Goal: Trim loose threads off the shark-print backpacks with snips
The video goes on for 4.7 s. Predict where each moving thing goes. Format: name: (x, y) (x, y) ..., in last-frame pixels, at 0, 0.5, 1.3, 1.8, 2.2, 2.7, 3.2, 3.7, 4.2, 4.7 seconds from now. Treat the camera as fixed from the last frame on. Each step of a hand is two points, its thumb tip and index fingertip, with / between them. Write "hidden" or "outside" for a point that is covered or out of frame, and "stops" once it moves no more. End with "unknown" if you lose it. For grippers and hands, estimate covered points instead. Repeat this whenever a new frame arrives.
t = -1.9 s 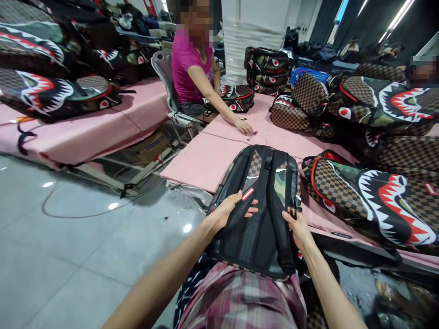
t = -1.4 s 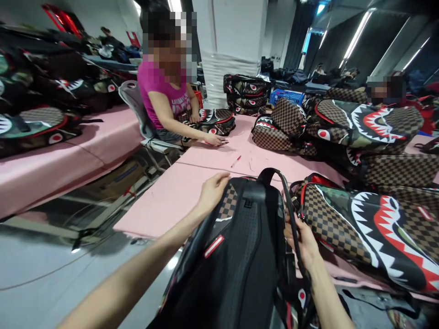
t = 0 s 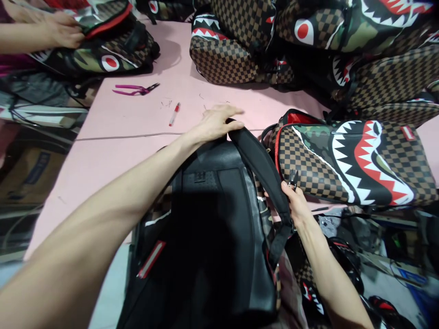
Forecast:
checkered shark-print backpack: (206, 238) (200, 257) (204, 229) (204, 239) (187, 266) (184, 274) (167, 281) (205, 244) (197, 264) (203, 269)
small black thread snips: (294, 181) (294, 189) (291, 185) (286, 200) (280, 215) (270, 245) (166, 222) (232, 162) (222, 229) (222, 248)
left hand: (242, 125)/(239, 119) (139, 240)/(131, 204) (110, 160)/(127, 162) (90, 166)/(127, 163) (119, 237)/(137, 226) (128, 239)/(140, 236) (95, 244)/(109, 238) (193, 173)/(195, 171) (202, 196)/(189, 200) (210, 189)/(204, 195)
right hand: (280, 181)/(273, 185) (282, 184)/(276, 186) (274, 191)/(275, 187) unknown

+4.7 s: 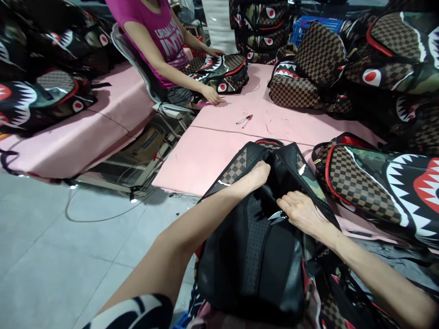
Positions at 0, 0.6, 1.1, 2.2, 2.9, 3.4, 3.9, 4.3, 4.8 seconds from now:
small black thread snips: (277, 216) (278, 247) (266, 200) (264, 199) (276, 199) (268, 199) (267, 199) (286, 196) (284, 230)
left hand: (271, 176)/(266, 179) (253, 221)/(260, 220) (246, 220)/(256, 219) (253, 202)/(258, 199) (257, 198)/(259, 199) unknown
right hand: (287, 206)/(280, 206) (290, 237)/(278, 224) (263, 206)/(266, 200) (263, 203)/(264, 200) (277, 203)/(277, 199) (265, 202)/(265, 201) (264, 200)/(264, 203) (279, 198)/(277, 189) (284, 219)/(279, 219)

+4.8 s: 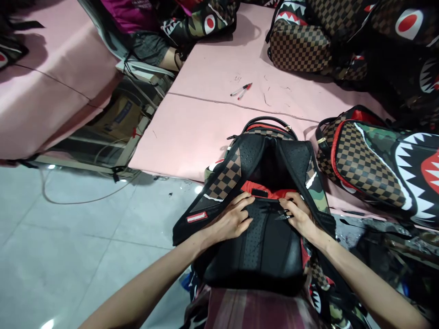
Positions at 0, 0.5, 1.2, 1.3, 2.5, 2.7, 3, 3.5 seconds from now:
checkered shark-print backpack: (257, 212) (256, 197) (258, 199) (258, 200) (278, 200) (282, 201) (282, 203) (270, 202)
small black thread snips: (285, 215) (285, 171) (313, 299) (311, 299) (248, 284) (256, 283) (265, 295) (351, 275)
left hand: (251, 219)/(245, 223) (251, 183)/(258, 175) (198, 227)/(193, 239) (197, 225)/(193, 238) (235, 249)/(231, 252) (237, 247)/(232, 252) (234, 244)/(229, 252) (223, 234)/(213, 243)
right hand: (285, 204)/(280, 204) (279, 174)/(273, 168) (297, 294)/(294, 289) (297, 296)/(293, 288) (251, 281)/(257, 275) (257, 279)/(257, 277) (276, 287)/(269, 280) (335, 270)/(328, 262)

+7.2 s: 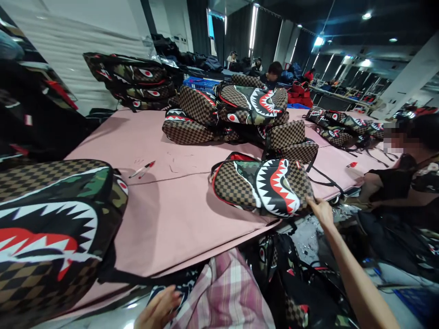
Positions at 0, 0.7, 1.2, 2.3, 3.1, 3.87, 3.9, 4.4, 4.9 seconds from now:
checkered shark-print backpack: (262, 186) (210, 232) (194, 248) stops
small black thread snips: hidden (273, 264) (247, 274) (241, 290) (238, 291) (238, 281) stops
left hand: (176, 283)/(179, 283) (156, 274)/(169, 265) outside/(241, 325) outside/(237, 327) stops
right hand: (305, 199)/(306, 203) (263, 257)/(259, 245) (251, 282)/(250, 269) (245, 291)/(242, 283) (244, 291)/(240, 285) (244, 283)/(242, 275) stops

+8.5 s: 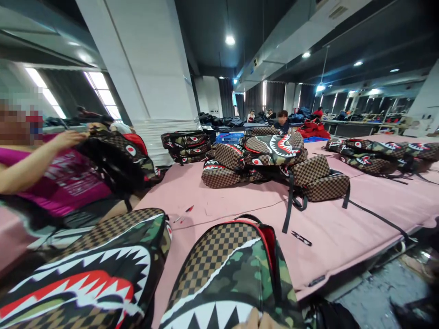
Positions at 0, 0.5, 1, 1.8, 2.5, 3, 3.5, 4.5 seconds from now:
small black thread snips: (301, 239) (301, 239) (301, 239) (301, 239) (307, 253) (288, 255) (283, 250) outside

